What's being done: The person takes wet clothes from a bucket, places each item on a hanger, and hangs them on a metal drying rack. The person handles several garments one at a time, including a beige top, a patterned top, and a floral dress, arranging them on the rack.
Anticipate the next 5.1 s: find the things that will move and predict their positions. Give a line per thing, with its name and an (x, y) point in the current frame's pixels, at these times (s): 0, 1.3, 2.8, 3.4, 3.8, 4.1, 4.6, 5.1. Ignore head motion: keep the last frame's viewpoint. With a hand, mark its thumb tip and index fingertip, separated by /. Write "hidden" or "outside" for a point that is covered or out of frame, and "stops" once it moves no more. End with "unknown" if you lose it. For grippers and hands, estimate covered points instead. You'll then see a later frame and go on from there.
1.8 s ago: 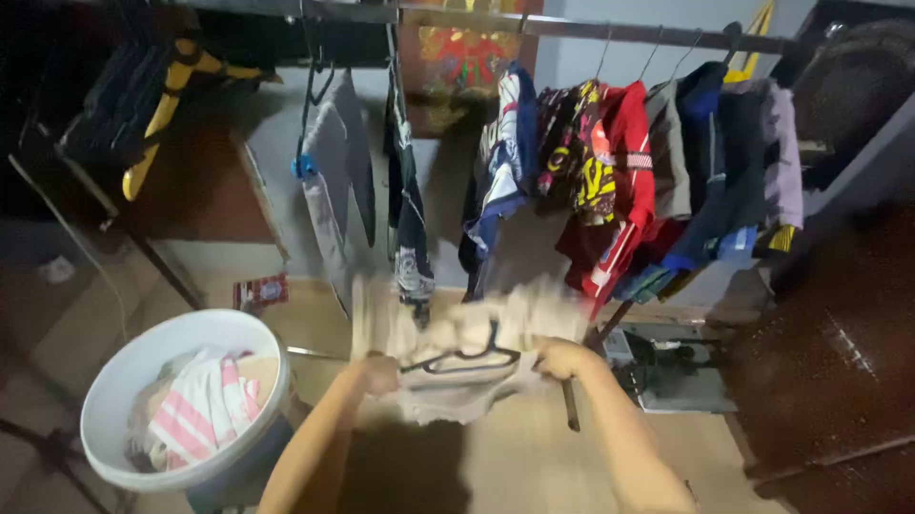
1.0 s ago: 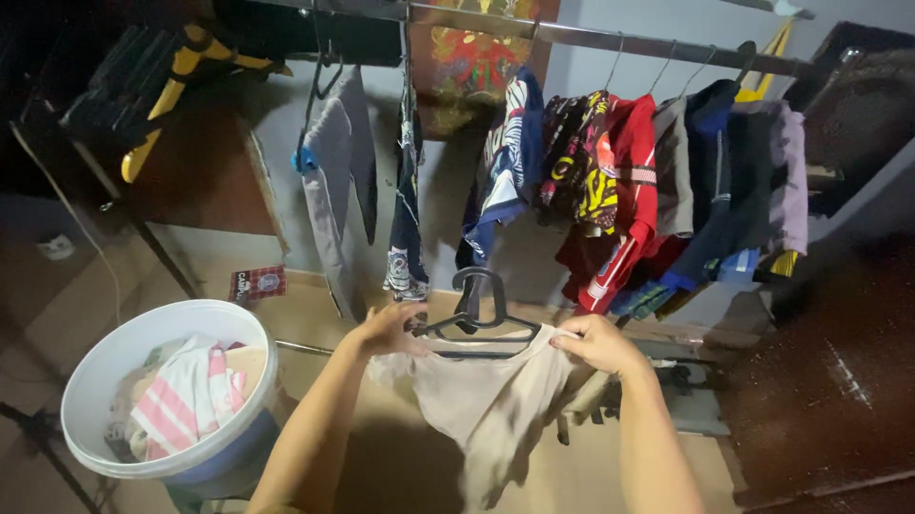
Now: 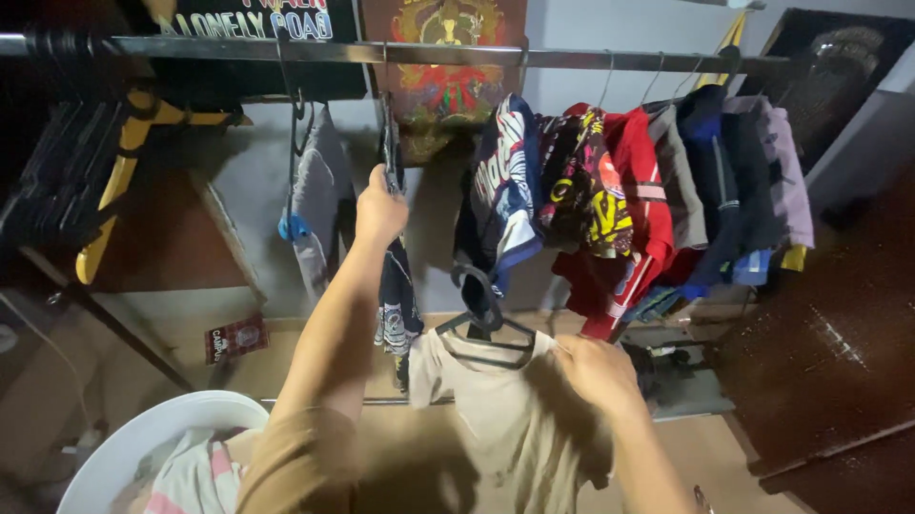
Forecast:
beige top: (512, 421) (429, 382) (377, 266) (389, 211) (385, 219) (386, 217) (397, 194) (391, 225)
black plastic hanger: (483, 331) (425, 281) (391, 121) (390, 109) stops
dark patterned garment: (396, 257) (305, 247) (309, 217) (336, 150) stops
thin black hanger: (387, 114) (306, 100) (314, 94) (334, 95) stops
left hand: (397, 195)/(381, 168) (304, 204)/(288, 169) (300, 198)/(296, 172) (367, 233)/(358, 206) (385, 224)/(360, 187) (376, 213)/(371, 189) (393, 261)/(378, 228) (380, 290)/(388, 297)
right hand: (560, 353)/(556, 356) (445, 326)/(439, 314) (366, 185)/(382, 149) (401, 208)/(405, 195) (404, 158)/(398, 136) (398, 138)/(391, 138) (384, 185)/(387, 173) (388, 273)/(400, 254)

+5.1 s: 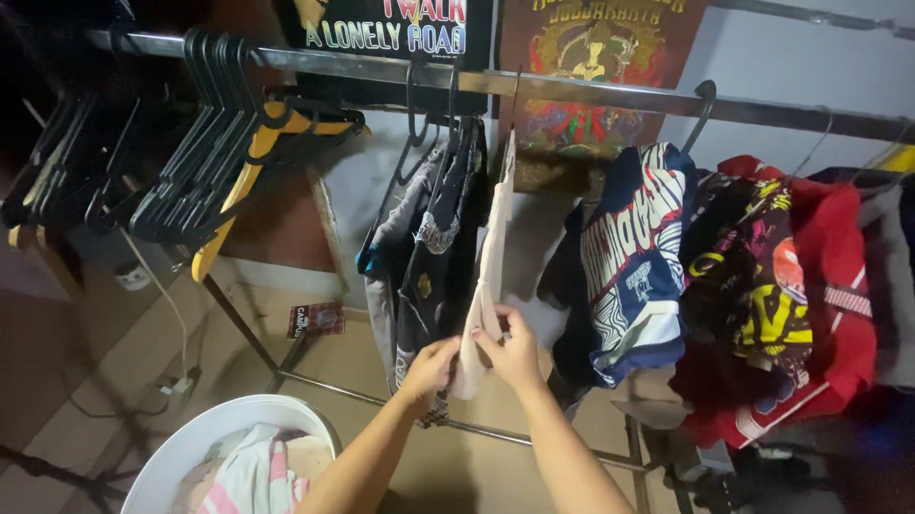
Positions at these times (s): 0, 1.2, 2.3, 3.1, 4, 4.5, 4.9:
beige top: (486, 271) (515, 310) (533, 331) (533, 326) (498, 323) (502, 297) (502, 297)
left hand: (459, 340)/(466, 347) (509, 392)/(519, 402) (540, 422)/(541, 437) (511, 417)/(508, 416) (464, 434)/(466, 432) (440, 444)/(441, 439) (370, 469)/(371, 465)
right hand: (473, 329)/(490, 309) (562, 432)/(561, 431) (583, 465)/(591, 460) (603, 472)/(596, 445) outside (491, 505)/(481, 504) (420, 480)/(408, 473)

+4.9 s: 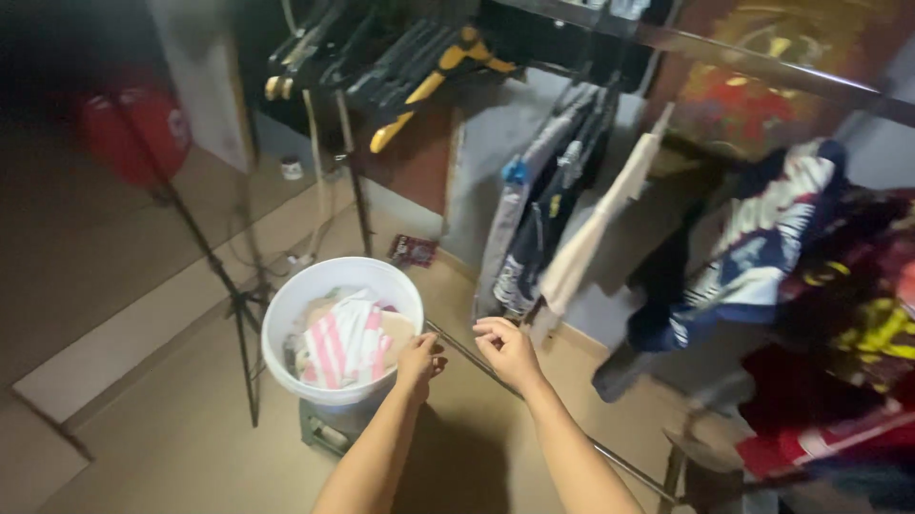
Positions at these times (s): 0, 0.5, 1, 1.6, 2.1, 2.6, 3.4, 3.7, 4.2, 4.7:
white cloth with pink stripes: (343, 343) (353, 340) (336, 321) (337, 322) (318, 236) (325, 238) (328, 274) (346, 279) (314, 310) (283, 276)
tan shorts: (396, 331) (396, 331) (396, 331) (396, 331) (396, 331) (396, 331) (350, 313) (345, 309) (342, 244) (319, 276)
left hand: (437, 335)/(437, 336) (344, 333)/(343, 333) (342, 360)/(340, 328) (349, 339)/(349, 340) (305, 225)/(313, 227) (346, 227)/(347, 223) (326, 321)/(333, 305) (321, 322)/(322, 327) (332, 214)/(326, 212) (301, 210)/(307, 211)
right hand: (479, 340)/(472, 330) (394, 324)/(389, 311) (378, 324)/(378, 316) (366, 332)/(368, 319) (363, 230)/(361, 226) (356, 252)/(348, 223) (363, 277)/(365, 273) (378, 288)/(385, 286) (337, 331)/(350, 319) (365, 248)/(358, 250)

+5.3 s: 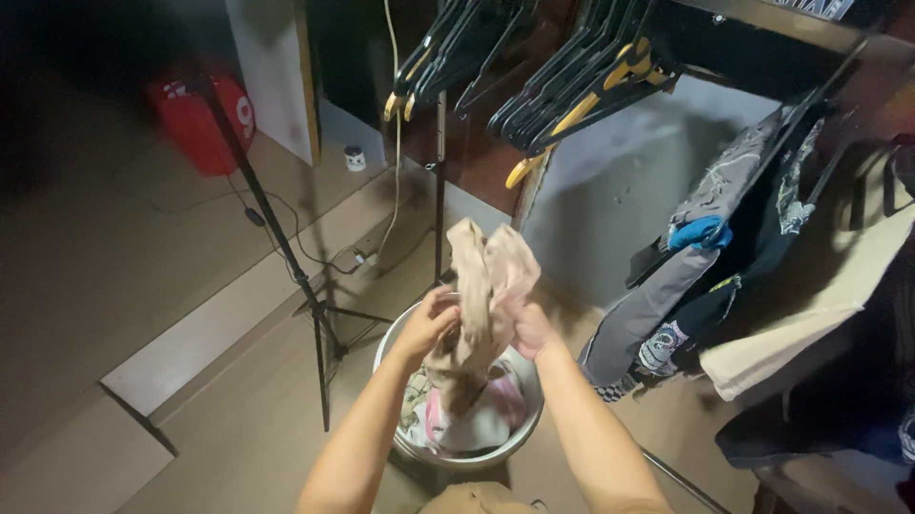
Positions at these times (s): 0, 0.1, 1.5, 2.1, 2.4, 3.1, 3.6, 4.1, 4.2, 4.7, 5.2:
tan shorts: (483, 307) (475, 312) (465, 331) (473, 329) (475, 318) (486, 356) (476, 354) (462, 360) (463, 349) (466, 375) (475, 307)
left hand: (461, 309)/(453, 288) (466, 303)/(457, 282) (374, 284)/(366, 280) (403, 282)/(397, 272) (378, 276)/(366, 260) (439, 313)/(428, 279) (414, 296)/(413, 263) (395, 314)/(388, 319) (387, 292)/(385, 295) (401, 331)/(413, 318) (375, 260)/(347, 244)
right hand: (499, 295)/(496, 298) (483, 316)/(484, 305) (563, 279)/(563, 283) (571, 279)/(572, 276) (589, 284)/(592, 265) (528, 313)/(525, 285) (524, 308)/(529, 280) (539, 358)/(532, 335) (534, 313)/(534, 299) (543, 320)/(525, 315) (586, 258)/(596, 233)

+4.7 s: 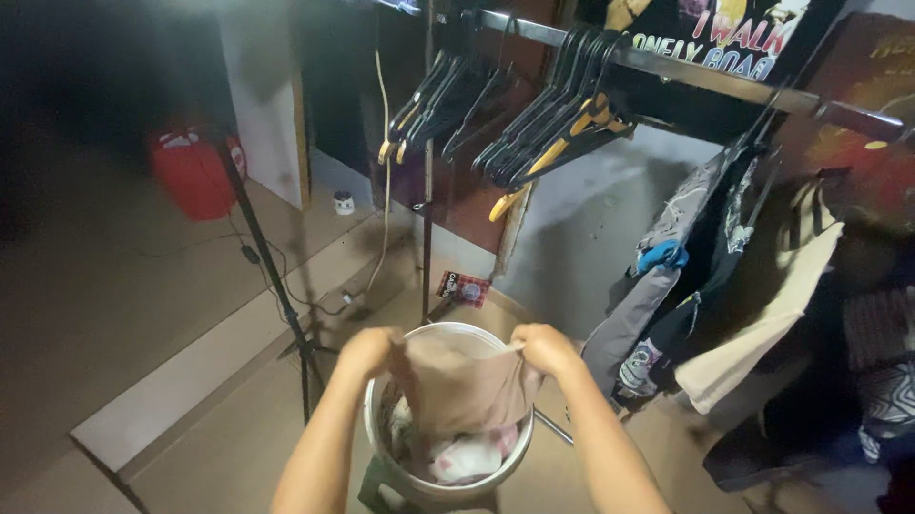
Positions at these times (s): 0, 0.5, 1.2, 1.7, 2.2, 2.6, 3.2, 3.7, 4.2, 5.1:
tan shorts: (457, 383) (459, 321) (489, 353) (475, 338) (475, 307) (478, 302) (476, 305) (487, 298) (487, 292) (495, 305)
black plastic hanger: hidden hidden (580, 140) (580, 140) (580, 140) (575, 141) (577, 135) (583, 135) (601, 141) (626, 146)
left hand: (392, 362)/(404, 350) (368, 293)/(341, 280) (458, 363)/(450, 367) (426, 307)/(439, 309) (432, 271)/(426, 269) (449, 261)/(443, 257) (449, 264)/(447, 256) (487, 261)/(475, 258) (493, 259)/(473, 258) (477, 295)/(480, 298)
right hand: (527, 347)/(510, 344) (562, 286)/(571, 265) (537, 285)/(547, 251) (536, 273)/(536, 257) (536, 203)/(535, 202) (530, 183)/(514, 186) (516, 170)/(508, 185) (510, 167)/(509, 177) (542, 175)/(540, 180) (550, 202)/(550, 203)

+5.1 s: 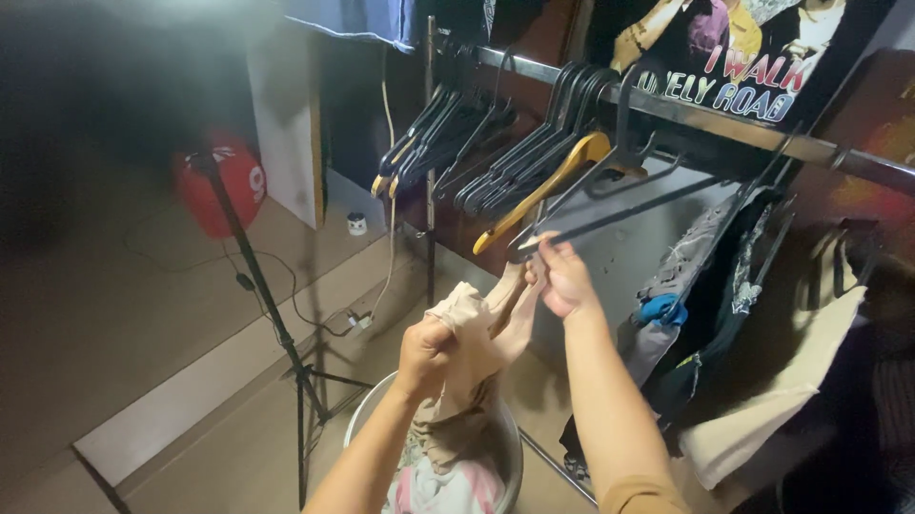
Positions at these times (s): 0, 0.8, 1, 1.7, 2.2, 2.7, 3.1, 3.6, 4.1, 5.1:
tan shorts: (475, 350) (448, 374) (444, 379) (435, 389) (438, 377) (445, 375) (436, 378) (431, 386) (424, 379) (427, 399)
black plastic hanger: (622, 186) (539, 259) (525, 261) (463, 285) (430, 302) (431, 316) (424, 322) (418, 336) (410, 324) (452, 336)
left hand: (454, 340)/(457, 344) (445, 355)/(442, 353) (441, 356)/(433, 352) (379, 366)/(379, 377) (348, 379)/(355, 381) (337, 390)/(349, 376) (331, 393)/(346, 381) (325, 395)/(340, 398) (331, 388)/(337, 352) (361, 350)/(353, 322)
right hand: (540, 241)/(540, 241) (457, 344)/(459, 331) (439, 350)/(440, 338) (473, 350)/(479, 329) (549, 311)/(563, 294) (556, 297)/(565, 279) (539, 291)/(532, 279) (523, 300)/(514, 294) (530, 297)/(523, 284) (485, 317)/(486, 318)

